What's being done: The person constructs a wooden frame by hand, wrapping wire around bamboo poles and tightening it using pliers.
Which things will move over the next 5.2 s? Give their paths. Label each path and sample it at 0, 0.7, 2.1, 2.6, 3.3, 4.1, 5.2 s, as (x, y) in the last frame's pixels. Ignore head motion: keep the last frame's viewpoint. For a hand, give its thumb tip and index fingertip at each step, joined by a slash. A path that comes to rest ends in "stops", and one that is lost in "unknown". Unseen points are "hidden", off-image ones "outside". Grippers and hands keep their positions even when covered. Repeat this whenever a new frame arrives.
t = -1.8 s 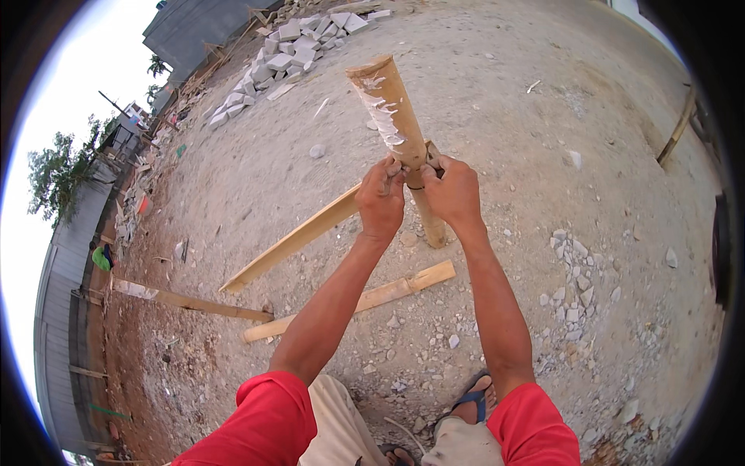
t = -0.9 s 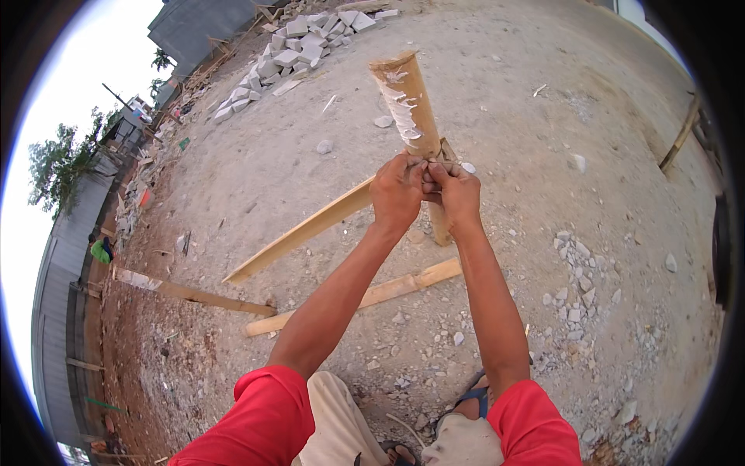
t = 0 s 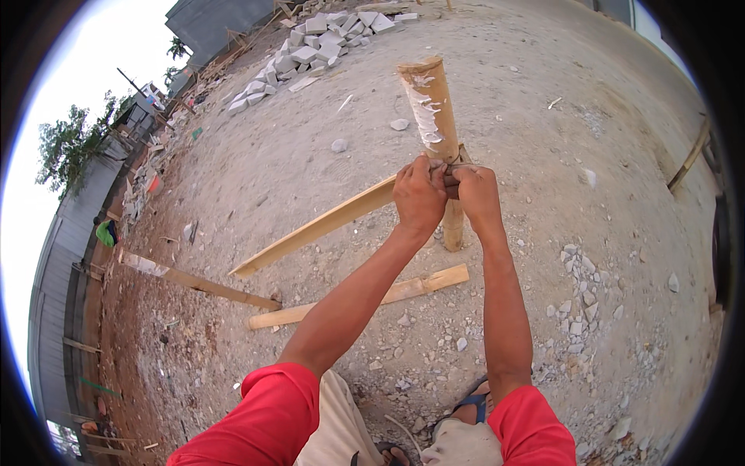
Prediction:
split bamboo slat with hollow side showing: (334, 218) (334, 218) (306, 229) (313, 223) stops
pliers with black and orange handles: hidden hidden hidden (507, 342) (507, 342) (507, 347) (463, 206)
left hand: (440, 168)/(434, 165) (431, 180)/(427, 163) (284, 219)/(294, 223) (281, 220)/(292, 224) (281, 217)/(291, 220) stops
right hand: (455, 168)/(446, 175) (449, 163)/(439, 174) (457, 168)/(455, 167) (446, 168)/(444, 164) (461, 211)/(437, 216) (507, 350)/(512, 348) (491, 228)/(503, 194)

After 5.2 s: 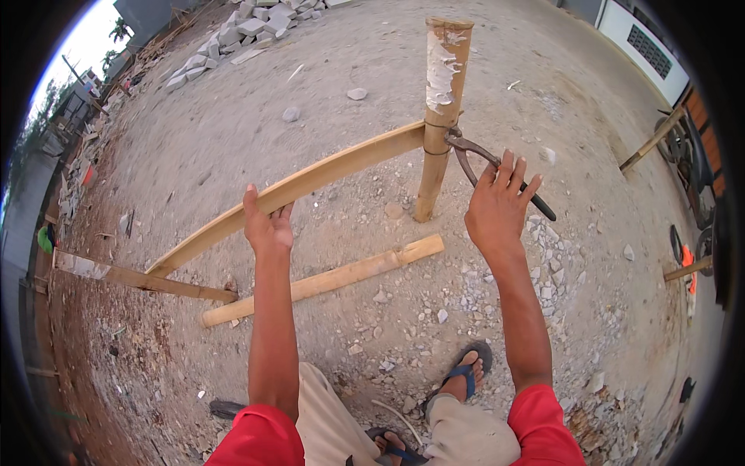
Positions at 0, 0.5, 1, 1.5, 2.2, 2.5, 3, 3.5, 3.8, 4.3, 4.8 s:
split bamboo slat with hollow side showing: (291, 186) (292, 187) (293, 187) (287, 185) (253, 173) (247, 177) hidden hidden hidden (239, 176) (236, 173)
pliers with black and orange handles: (490, 170) (482, 173) (472, 194) (520, 194) (490, 230) (490, 224) outside outside outside (407, 25) outside
thin dark tie wire: (441, 132) (444, 131) (442, 134) (444, 133) (428, 115) (428, 115) (428, 115) (428, 115) (428, 115) (428, 115) (430, 101)
left hand: (252, 185)/(256, 189) (252, 186)/(258, 190) (251, 187)/(256, 191) (246, 185)/(253, 187) (218, 183)/(232, 177) (225, 185)/(235, 178) unknown
right hand: (488, 196)/(500, 163) (484, 192)/(491, 179) (459, 211)/(455, 202) (482, 204)/(462, 191) (444, 237)/(432, 240) (473, 251)/(461, 239) (254, 212)/(253, 194) (242, 213)/(243, 196) (245, 212)/(245, 194) (253, 209)/(247, 189) (255, 202)/(253, 190)

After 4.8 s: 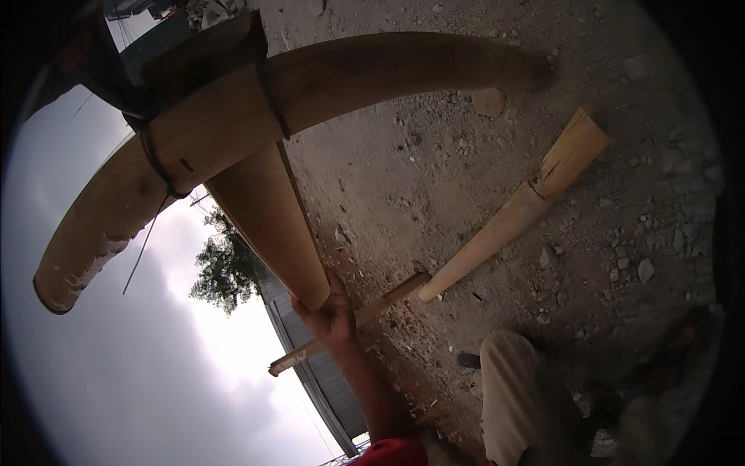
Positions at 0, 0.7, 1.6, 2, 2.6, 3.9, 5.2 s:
split bamboo slat with hollow side showing: (297, 266) hidden (303, 263) (301, 264) (328, 226) (327, 237) (326, 234)
pliers with black and orange handles: (95, 68) (43, 124) (95, 60) (108, 61) hidden hidden (423, 58)
thin dark tie wire: (155, 161) (177, 158) stops
right hand: (328, 272)/(321, 259) (316, 277)/(312, 259) (367, 150)/(334, 105) (403, 89)/(342, 42) unknown

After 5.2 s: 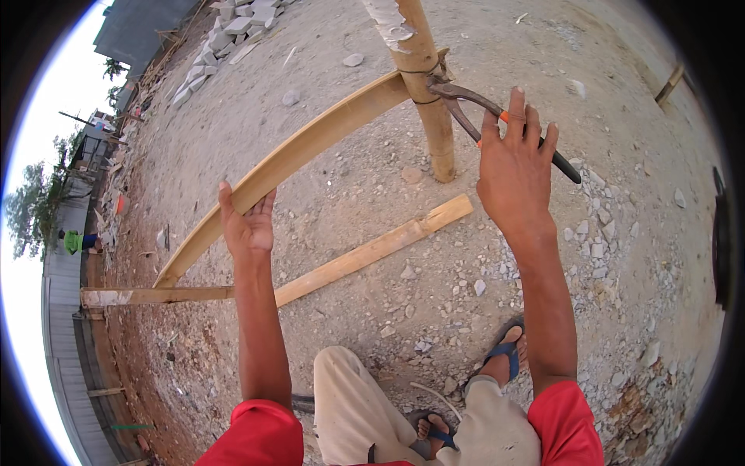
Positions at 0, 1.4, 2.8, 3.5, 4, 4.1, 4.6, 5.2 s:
pliers with black and orange handles: (492, 127) (474, 131) (474, 153) (467, 140) (459, 135) (460, 133) (457, 149) (455, 157)
right hand: (497, 149)/(500, 113) (479, 151)/(472, 131) (471, 205)/(472, 160) (478, 172)/(492, 152) (465, 154)/(472, 139) (464, 150)/(470, 135) (458, 184)/(465, 183) (450, 198)/(452, 179)

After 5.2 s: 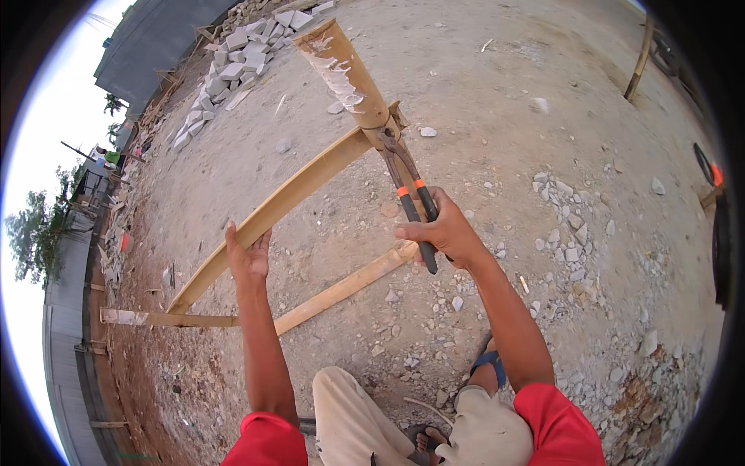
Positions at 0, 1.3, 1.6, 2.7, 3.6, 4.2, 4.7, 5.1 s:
pliers with black and orange handles: (411, 189) (471, 187) (475, 173) (440, 164) (446, 159) (412, 185) stops
right hand: (406, 222)/(413, 207) (480, 217)/(476, 199) (494, 206)/(485, 167) (455, 195)/(458, 164) (464, 181)/(460, 173) (416, 226)/(415, 217) (419, 206)/(409, 187) (422, 218)/(393, 195)

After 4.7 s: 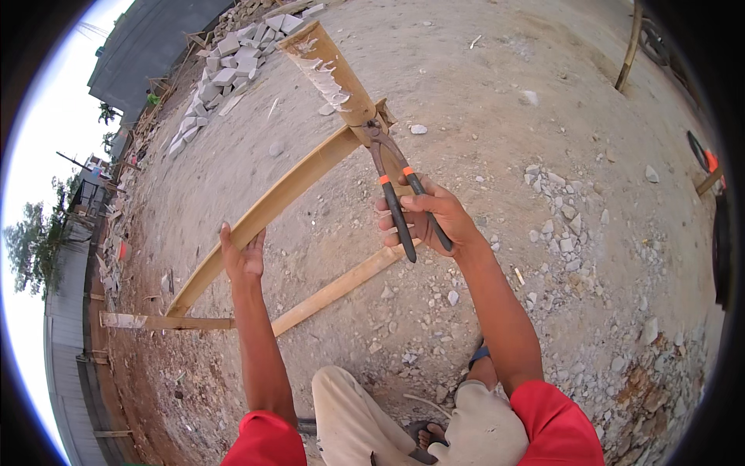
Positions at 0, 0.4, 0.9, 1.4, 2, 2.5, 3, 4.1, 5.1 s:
pliers with black and orange handles: (398, 178) (398, 181) (416, 170) (419, 167) (416, 169) (399, 179) (389, 183) (460, 243) (403, 176)
right hand: (405, 200)/(395, 183) (408, 212)/(380, 191) (425, 211)/(437, 175) (432, 201)/(438, 176) (430, 203)/(436, 185) (401, 221)/(396, 215) (385, 221)/(380, 214) (466, 273)/(470, 236) (411, 204)/(414, 159)

